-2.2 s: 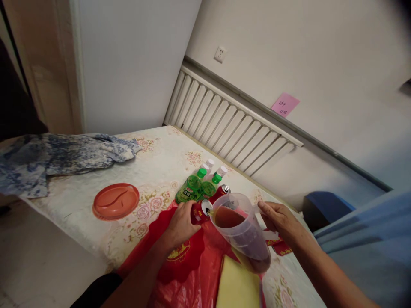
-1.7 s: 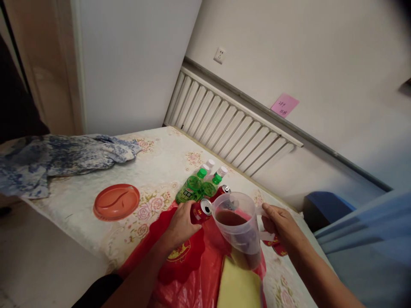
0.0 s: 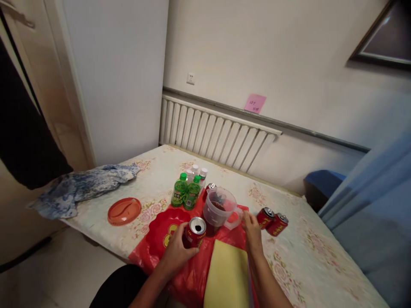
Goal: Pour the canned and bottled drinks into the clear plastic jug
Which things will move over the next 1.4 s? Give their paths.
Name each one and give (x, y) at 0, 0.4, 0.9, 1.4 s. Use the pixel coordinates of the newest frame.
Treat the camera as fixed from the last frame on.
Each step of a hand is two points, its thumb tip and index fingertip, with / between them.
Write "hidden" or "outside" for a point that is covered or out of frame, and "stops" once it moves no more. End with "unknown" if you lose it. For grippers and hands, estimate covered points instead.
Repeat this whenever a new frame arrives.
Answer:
red drink can: (194, 233) (231, 259) (260, 275) (287, 282)
left hand: (194, 248)/(191, 224) (232, 281)/(230, 247) (261, 300)/(258, 262) (233, 267)/(234, 261)
right hand: (244, 213)/(242, 213) (234, 280)/(234, 246) (258, 292)/(256, 264) (286, 285)/(286, 273)

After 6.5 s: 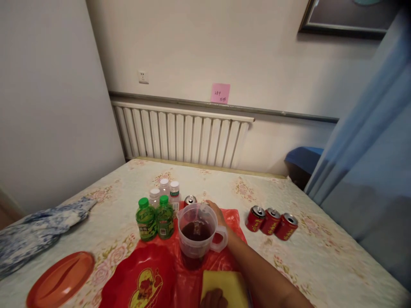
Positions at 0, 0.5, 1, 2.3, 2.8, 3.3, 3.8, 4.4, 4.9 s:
green and white drink can: hidden (238, 233) outside outside outside outside outside outside outside

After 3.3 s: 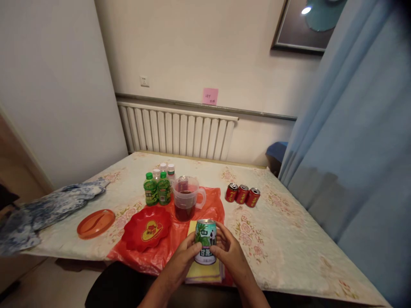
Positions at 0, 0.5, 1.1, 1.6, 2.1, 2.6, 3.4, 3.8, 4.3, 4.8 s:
right hand: (210, 247)/(213, 222) (210, 249)/(214, 223) (209, 251)/(213, 223) (209, 252)/(213, 223) (208, 252)/(212, 223) (208, 253)/(212, 224) stops

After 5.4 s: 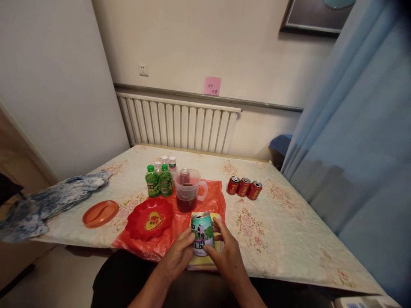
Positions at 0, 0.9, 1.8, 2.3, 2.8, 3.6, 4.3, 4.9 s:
green and white drink can: (202, 234) (196, 233) (169, 217) (165, 210) (164, 198) (163, 196) stops
left hand: (197, 234)/(205, 226) (193, 241)/(200, 223) (167, 220)/(171, 211) (163, 213)/(168, 205) (161, 202)/(166, 194) (161, 200)/(165, 191) stops
right hand: (207, 247)/(213, 219) (203, 243)/(206, 218) (205, 182)/(202, 184) (202, 182)/(201, 192) stops

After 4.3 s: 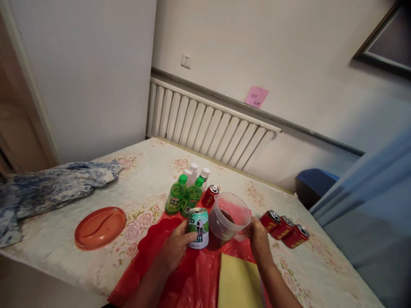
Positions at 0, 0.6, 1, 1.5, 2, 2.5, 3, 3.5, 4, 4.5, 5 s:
clear plastic jug: (229, 221) (227, 220) (229, 219) (240, 232) (236, 238) (234, 239) (233, 237) stops
left hand: (197, 234)/(201, 218) (196, 234)/(199, 217) (195, 238)/(196, 217) (199, 240)/(199, 214) (197, 240)/(199, 215) stops
right hand: (252, 216)/(254, 229) (251, 216)/(253, 229) (256, 208)/(258, 221) (267, 204)/(274, 223) (258, 207)/(273, 221) (253, 206)/(269, 219) (250, 205)/(265, 218) (248, 207)/(264, 219) stops

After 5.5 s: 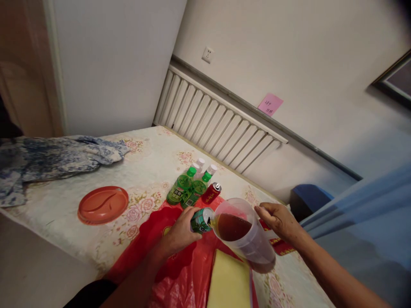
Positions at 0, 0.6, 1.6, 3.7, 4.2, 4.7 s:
clear plastic jug: (245, 234) (244, 235) (243, 236) (235, 215) stops
green and white drink can: (202, 221) (202, 221) (201, 222) hidden hidden (212, 237)
right hand: (254, 207)/(267, 222) (254, 207)/(267, 222) (252, 208)/(266, 222) (257, 216)/(257, 227) (257, 216)/(255, 225) unknown

